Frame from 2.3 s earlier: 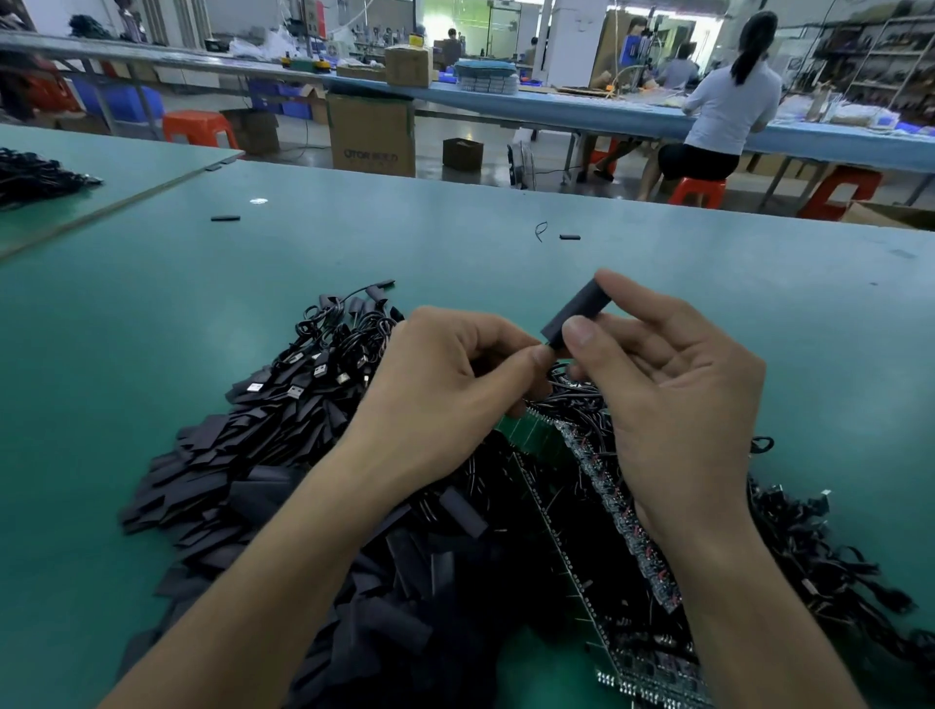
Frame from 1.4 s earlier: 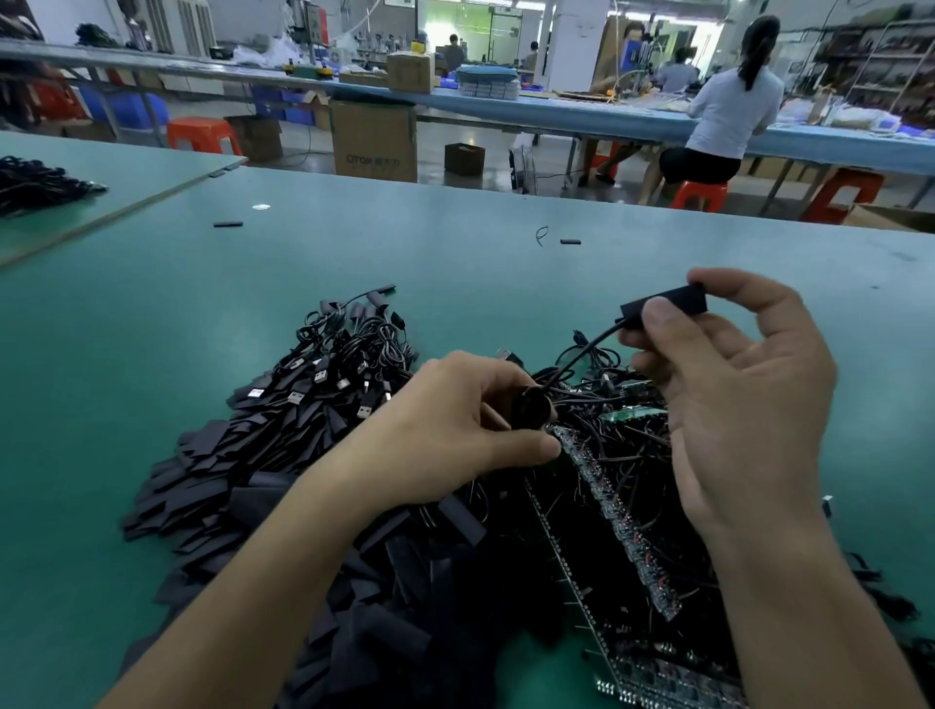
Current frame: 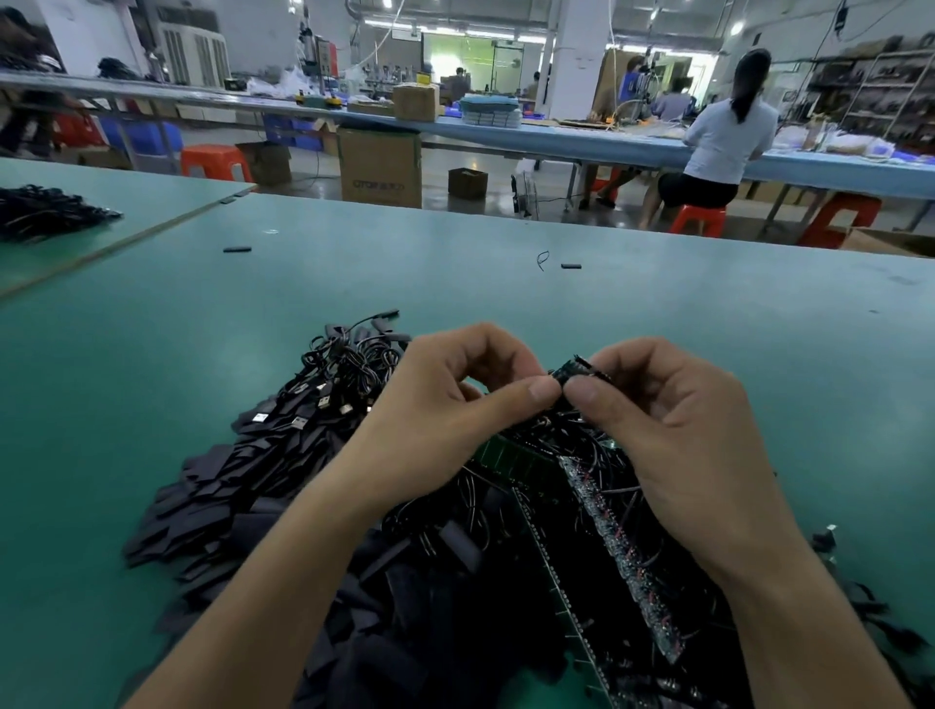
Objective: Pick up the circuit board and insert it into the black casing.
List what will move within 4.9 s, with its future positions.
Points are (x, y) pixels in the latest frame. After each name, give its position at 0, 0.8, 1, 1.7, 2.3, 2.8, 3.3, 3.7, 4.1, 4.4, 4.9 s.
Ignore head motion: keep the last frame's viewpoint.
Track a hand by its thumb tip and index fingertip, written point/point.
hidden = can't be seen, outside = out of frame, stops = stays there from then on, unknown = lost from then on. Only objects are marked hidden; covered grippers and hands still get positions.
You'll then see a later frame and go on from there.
small circuit board with black cable: (567, 371) (550, 387) (537, 364) (365, 241) (331, 236) (323, 232) (329, 233) (346, 235) (366, 238) (408, 237) (504, 338)
left hand: (553, 389)/(543, 385) (555, 412)/(545, 415) (551, 379)/(541, 394) (360, 240)/(368, 248) (317, 244)/(322, 228) (309, 244)/(317, 233) (314, 245)/(324, 236) (333, 247)/(342, 237) (352, 248)/(360, 240) (398, 248)/(404, 237) (498, 343)/(500, 344)
right hand: (570, 384)/(574, 372) (572, 412)/(552, 405) (586, 390)/(567, 393) (527, 411)/(529, 421) (435, 406)/(417, 402) (320, 473)/(347, 479) (330, 493)/(338, 473) (321, 493)/(331, 472) (333, 466)/(340, 444) (404, 424)/(392, 418) (559, 361)/(564, 330)

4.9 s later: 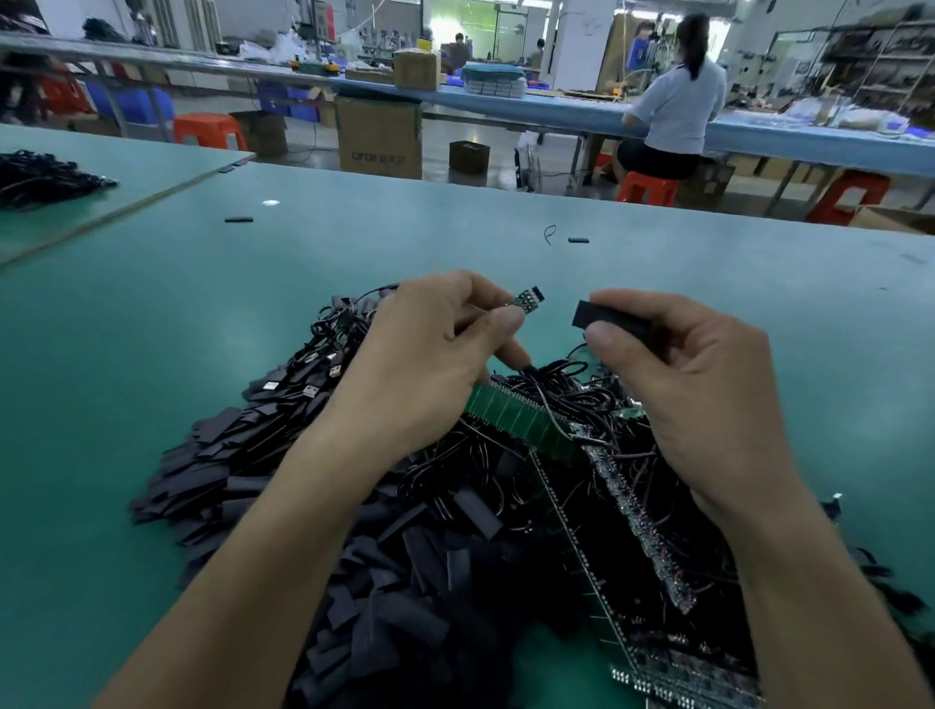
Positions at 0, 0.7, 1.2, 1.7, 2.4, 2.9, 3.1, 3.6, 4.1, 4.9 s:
small circuit board with black cable: (526, 301) (547, 319) (556, 317) (560, 316) (561, 318) (564, 323) (559, 319) (556, 325) (555, 333) (553, 345)
black casing: (612, 320) (624, 325) (617, 328) (620, 330) (615, 328) (616, 336) (612, 334) (606, 339) (603, 366) (601, 351)
left hand: (520, 307)/(522, 308) (531, 301)/(555, 306) (542, 309)/(553, 311) (546, 309)/(533, 320) (549, 311)/(533, 325) (548, 321)/(532, 332) (544, 315)/(527, 331) (545, 319)/(526, 336) (558, 352)/(523, 349) (548, 330)/(541, 363)
right hand: (582, 325)/(590, 292) (594, 334)/(610, 289) (585, 336)/(598, 293) (586, 333)/(597, 306) (581, 331)/(597, 298) (579, 339)/(589, 310) (575, 342)/(591, 306) (563, 341)/(584, 293) (551, 378)/(555, 337) (563, 360)/(571, 323)

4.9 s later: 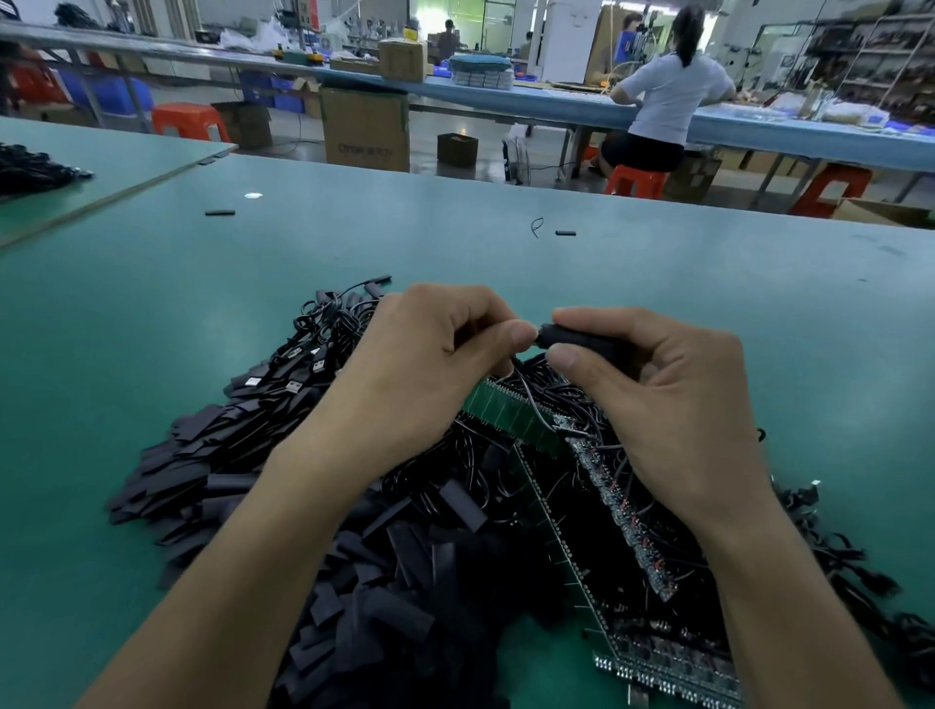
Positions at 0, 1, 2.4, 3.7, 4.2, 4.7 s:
small circuit board with black cable: (535, 338) (551, 322) (384, 245) hidden hidden hidden
black casing: (581, 344) (590, 298) (405, 220) hidden hidden hidden
small circuit board with black cable: hidden hidden hidden (561, 404) (418, 245) (336, 204)
left hand: (529, 323)/(523, 355) (548, 328)/(554, 360) (388, 266)/(362, 237) (497, 364)/(502, 349) (437, 260)/(475, 312) (339, 193)/(370, 272)
right hand: (544, 352)/(551, 315) (591, 299)/(620, 259) (564, 373)/(546, 354) (563, 397)/(557, 399) (564, 323)/(587, 262) (509, 432)/(523, 403)

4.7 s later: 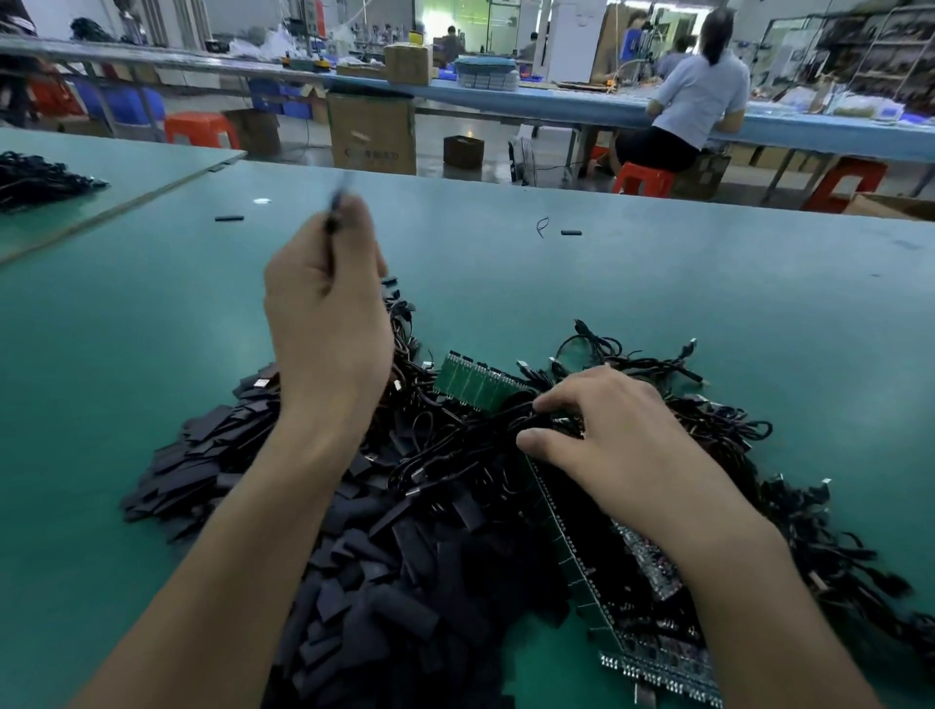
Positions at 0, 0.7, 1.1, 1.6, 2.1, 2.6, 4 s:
small circuit board with black cable: (337, 205) (436, 290) (412, 367) (410, 362) (469, 273) (485, 284) (540, 310)
black casing: hidden hidden hidden hidden (504, 369) (571, 327) (595, 314)
left hand: (341, 195)/(372, 271) (414, 267)/(406, 324) (390, 429)/(358, 377) (356, 402)/(368, 382) (488, 368)/(447, 350) (470, 278)/(454, 352) (528, 325)/(528, 307)
right hand: (512, 430)/(526, 401) (541, 387)/(536, 396) (587, 351)/(623, 308) (561, 361)/(578, 332) (508, 378)/(493, 325) (563, 334)/(567, 301) (571, 319)/(590, 284)

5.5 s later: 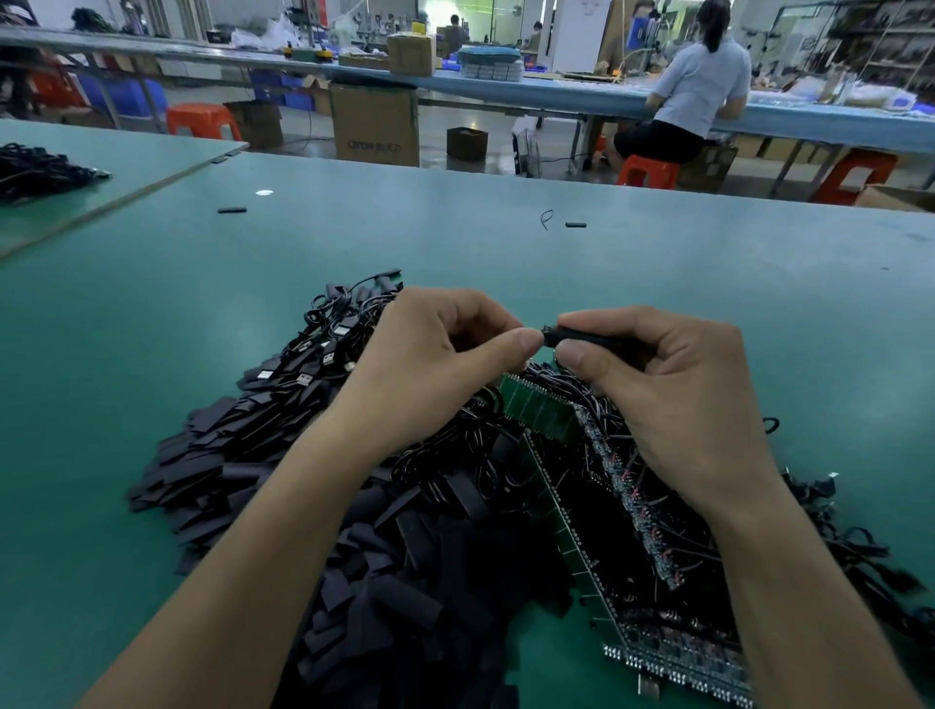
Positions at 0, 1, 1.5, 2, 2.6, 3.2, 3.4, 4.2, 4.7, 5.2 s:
small circuit board with black cable: (544, 335) (558, 336) (555, 336) (538, 307) hidden hidden hidden hidden hidden hidden
black casing: (592, 344) (584, 300) (585, 301) (620, 278) hidden hidden hidden hidden hidden hidden
green circuit board strip: (532, 408) (532, 408) (532, 408) (532, 408) (532, 408) (523, 393) (526, 396) (477, 274) (536, 295) (555, 350)
long circuit board strip: (630, 497) (630, 497) (630, 497) (630, 497) (630, 497) (650, 447) (650, 454) (671, 497) hidden hidden
left hand: (534, 335)/(526, 354) (554, 345)/(560, 358) (564, 343)/(564, 364) (510, 359)/(510, 356) (380, 302)/(364, 285) (513, 383)/(499, 345) (512, 391)/(494, 368) (442, 271)/(431, 275) (533, 307)/(526, 314) (537, 360)/(521, 292)
right hand: (553, 352)/(557, 320) (580, 300)/(608, 255) (570, 307)/(596, 250) (653, 280)/(684, 249) (547, 439)/(562, 386) (618, 349)/(619, 338) (605, 359)/(616, 340) (626, 395)/(607, 368) (539, 309)/(532, 316) (551, 371)/(532, 318)

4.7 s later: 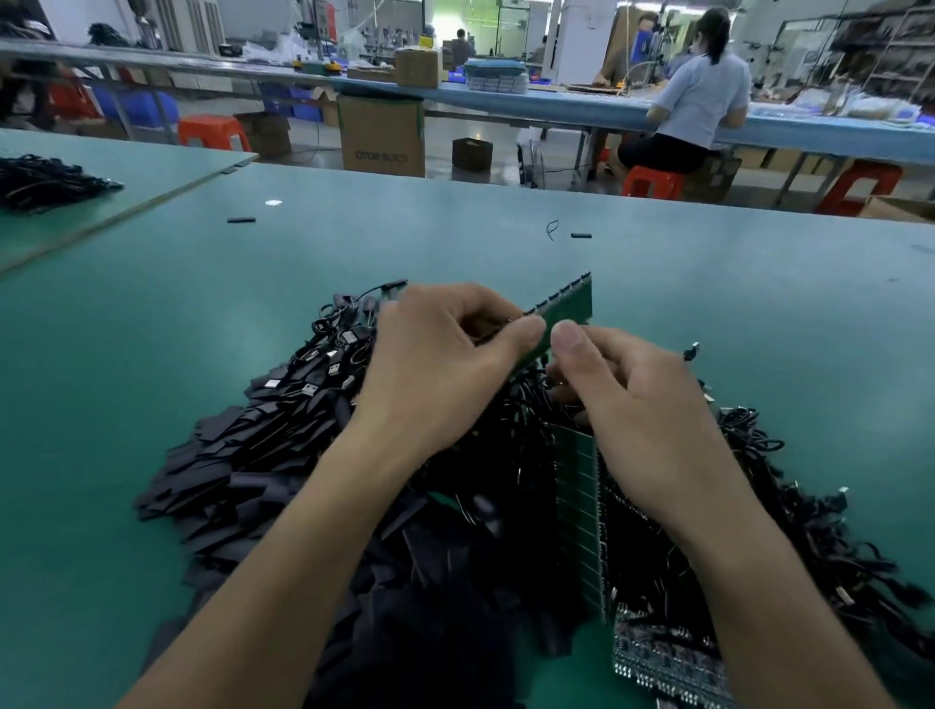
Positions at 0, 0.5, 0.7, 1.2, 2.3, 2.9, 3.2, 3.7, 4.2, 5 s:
small circuit board with black cable: hidden hidden hidden hidden hidden (559, 334) (562, 335) (556, 339) (471, 288) (412, 208)
green circuit board strip: (552, 314) (567, 368) (551, 368) (518, 321) (585, 375) (582, 408) (580, 415) (581, 425) (593, 436) (607, 413)
left hand: (542, 320)/(535, 327) (545, 373)/(530, 304) (561, 371)/(512, 275) (504, 318)/(448, 293) (488, 298)/(488, 306) (554, 350)/(552, 340) (564, 334)/(550, 353) (548, 342)/(553, 366) (482, 291)/(486, 322) (393, 206)/(395, 226)
right hand: (549, 323)/(540, 329) (560, 383)/(540, 331) (542, 381)/(552, 316) (560, 442)/(559, 386) (572, 384)/(575, 337) (548, 354)/(566, 344) (549, 352)/(559, 358) (543, 361)/(550, 359) (542, 374)/(554, 381) (597, 365)/(621, 336)

